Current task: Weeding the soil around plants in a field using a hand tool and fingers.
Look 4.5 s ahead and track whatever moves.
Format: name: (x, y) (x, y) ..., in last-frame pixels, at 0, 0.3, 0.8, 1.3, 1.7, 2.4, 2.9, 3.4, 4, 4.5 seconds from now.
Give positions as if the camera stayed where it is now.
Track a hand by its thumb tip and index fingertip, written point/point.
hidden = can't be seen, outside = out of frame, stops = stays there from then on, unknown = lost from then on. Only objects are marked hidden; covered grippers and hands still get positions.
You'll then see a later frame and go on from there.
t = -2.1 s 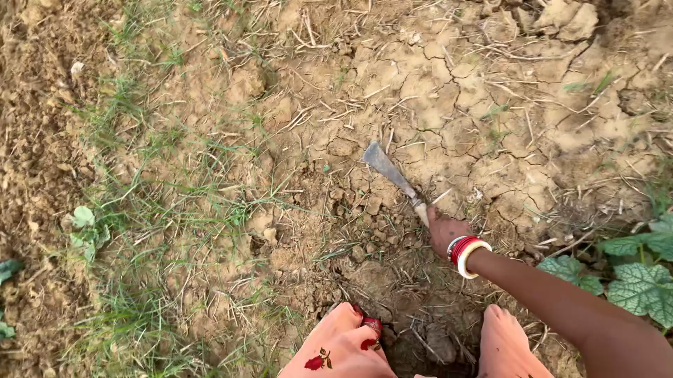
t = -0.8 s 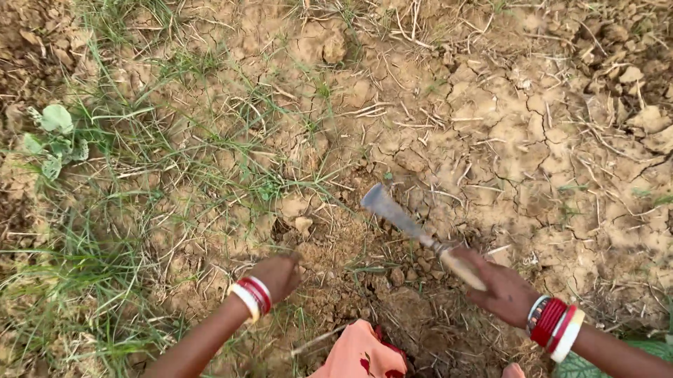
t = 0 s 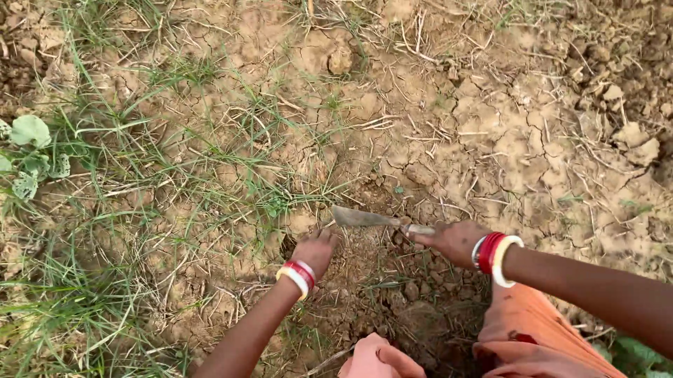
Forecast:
hand weeding blade with wooden handle: (387, 222) (425, 193) (440, 189) (435, 187) (438, 189) (441, 190) (468, 174) (396, 131) (423, 150) (426, 152)
bunch of grass weeds: hidden hidden (324, 186) (327, 201) (357, 149) (363, 25) (313, 87) (319, 108) (317, 125) (319, 133)
left hand: (324, 250)/(331, 236) (335, 203)/(331, 189) (327, 203)/(318, 197) (344, 218)/(335, 220) (374, 169)/(366, 170) (370, 39)/(368, 45) (326, 103)/(324, 106) (320, 117)/(312, 125) (328, 143)/(318, 144) (328, 146)/(315, 148)
right hand: (447, 243)/(413, 236) (485, 221)/(450, 204) (487, 213)/(479, 198) (485, 207)/(470, 196) (483, 212)/(470, 202) (481, 215)/(471, 201) (512, 206)/(496, 178) (428, 146)/(419, 145) (460, 180)/(441, 161) (452, 178)/(452, 164)

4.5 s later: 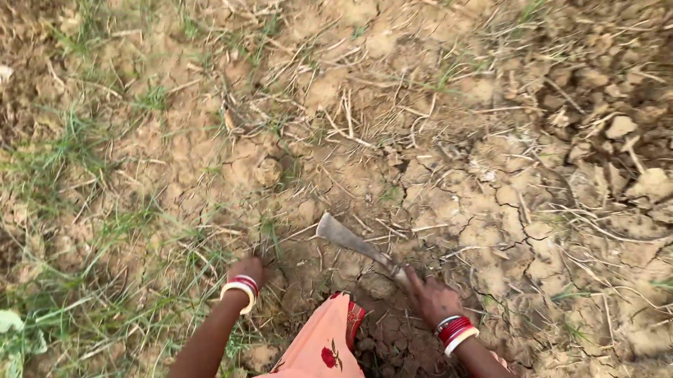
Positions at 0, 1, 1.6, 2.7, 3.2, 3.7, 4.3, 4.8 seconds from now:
hand weeding blade with wooden handle: (376, 256) (378, 258) (376, 258) (376, 273) (294, 200) (368, 226) stops
bunch of grass weeds: (258, 255) (278, 262) (270, 182) (221, 230) (227, 212) (293, 169) (338, 227) (257, 215)
left hand: (268, 269)/(257, 272) (293, 276)/(286, 271) (266, 200)/(272, 194) (231, 236)/(226, 240) (234, 225)/(234, 218) (296, 177)/(296, 176) (325, 234)/(342, 220) (263, 219)/(257, 210)
right hand: (409, 289)/(410, 265) (409, 293)/(415, 275) (408, 296)/(415, 274) (418, 328)/(408, 284) (310, 244)/(309, 220) (383, 270)/(395, 250) stops

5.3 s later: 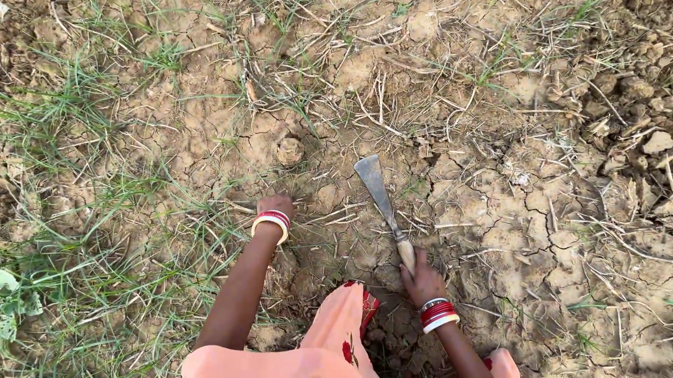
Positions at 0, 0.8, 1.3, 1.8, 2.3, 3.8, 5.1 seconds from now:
hand weeding blade with wooden handle: (392, 223) (393, 222) (392, 223) (390, 223) (390, 224) (506, 154) (512, 66)
bunch of grass weeds: (280, 195) (324, 244) (286, 206) (286, 211) (285, 215) (344, 160) (469, 96)
left hand: (285, 206)/(283, 207) (323, 247)/(322, 247) (297, 224)/(281, 209) (292, 225)/(281, 223) (283, 228)/(279, 229) (338, 158)/(342, 162) (470, 104)/(465, 109)
right hand: (404, 268)/(418, 252) (404, 266)/(418, 249) (404, 265)/(416, 251) (405, 270)/(415, 253) (402, 269)/(413, 253) (521, 194)/(534, 168) (517, 115)/(531, 90)

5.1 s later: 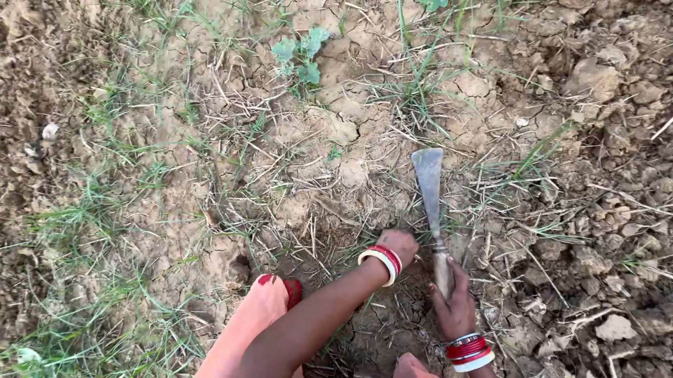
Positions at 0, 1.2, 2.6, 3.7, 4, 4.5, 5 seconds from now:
hand weeding blade with wooden handle: (435, 229) (437, 231) (433, 235) (429, 235) (426, 234) (432, 240) (452, 249)
bunch of grass weeds: (407, 236) (247, 219) (251, 231) (378, 274) (373, 292) (354, 245) (326, 236)
left hand: (406, 247)/(403, 249) (244, 235)/(244, 232) (250, 247)/(247, 247) (352, 284)/(352, 285) (339, 311)/(339, 307) (325, 252)/(327, 251) (300, 248)/(318, 240)
right hand: (432, 287)/(453, 259) (431, 287)/(454, 260) (480, 272)/(434, 264) (416, 262)/(430, 246) (410, 262)/(424, 257) (415, 262)/(429, 256) (433, 272)/(462, 261)

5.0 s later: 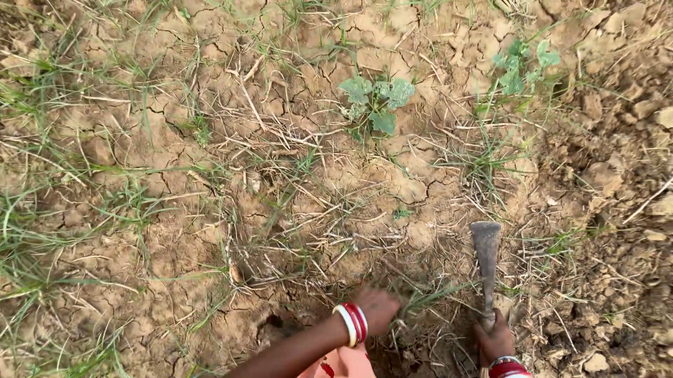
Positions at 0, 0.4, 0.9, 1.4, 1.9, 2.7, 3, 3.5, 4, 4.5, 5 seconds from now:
hand weeding blade with wooden handle: (488, 296) (506, 290) (511, 249) (522, 220) (548, 136) (568, 146) (568, 163) (574, 184) (571, 191) (578, 199) (584, 213)
bunch of grass weeds: (412, 301) (347, 305) (339, 244) (449, 196) (480, 156) (470, 169) (502, 208) (487, 177) (500, 201) (525, 131) (517, 147)
left hand: (383, 314)/(399, 304) (324, 320)/(328, 313) (319, 261)/(327, 253) (430, 199)/(440, 185) (476, 171)/(474, 163) (463, 177)/(457, 179) (496, 202)/(493, 198) (476, 174)/(475, 167) (488, 194)/(479, 196) (518, 128)/(525, 117) (511, 148)/(505, 149)
right hand: (475, 319)/(495, 307) (494, 317)/(511, 304) (523, 263)/(519, 251) (526, 253)/(532, 230) (546, 163)/(553, 142) (562, 170)/(565, 154) (561, 183)/(566, 170) (567, 206)/(572, 191) (563, 214)/(568, 201) (569, 216)/(574, 205) (572, 232)/(578, 224)

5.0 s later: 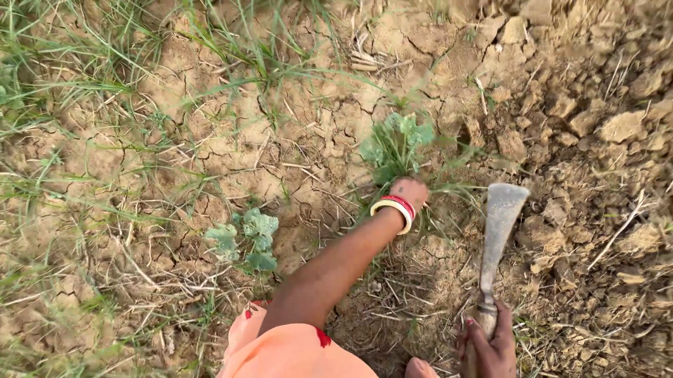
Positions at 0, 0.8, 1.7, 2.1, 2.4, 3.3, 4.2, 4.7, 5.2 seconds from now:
hand weeding blade with wooden handle: (486, 291) hidden (450, 247) (433, 258) (424, 252) (395, 211) (338, 208) stops
bunch of grass weeds: (424, 189) (431, 236) (377, 176) (362, 181) (357, 184) (359, 227) (245, 221) (123, 190) (140, 184)
small broad-leaved plant: (396, 145) (396, 145) (396, 145) (396, 145) (396, 145) (396, 145) (396, 145) (384, 116) (375, 151)
left hand: (416, 194)/(412, 194) (410, 241)/(414, 240) (375, 188)/(374, 182) (359, 200)/(369, 191) (356, 200)/(362, 188) (356, 259)/(356, 256) (246, 238)/(244, 229) (130, 187)/(121, 188) (149, 185)/(146, 189)

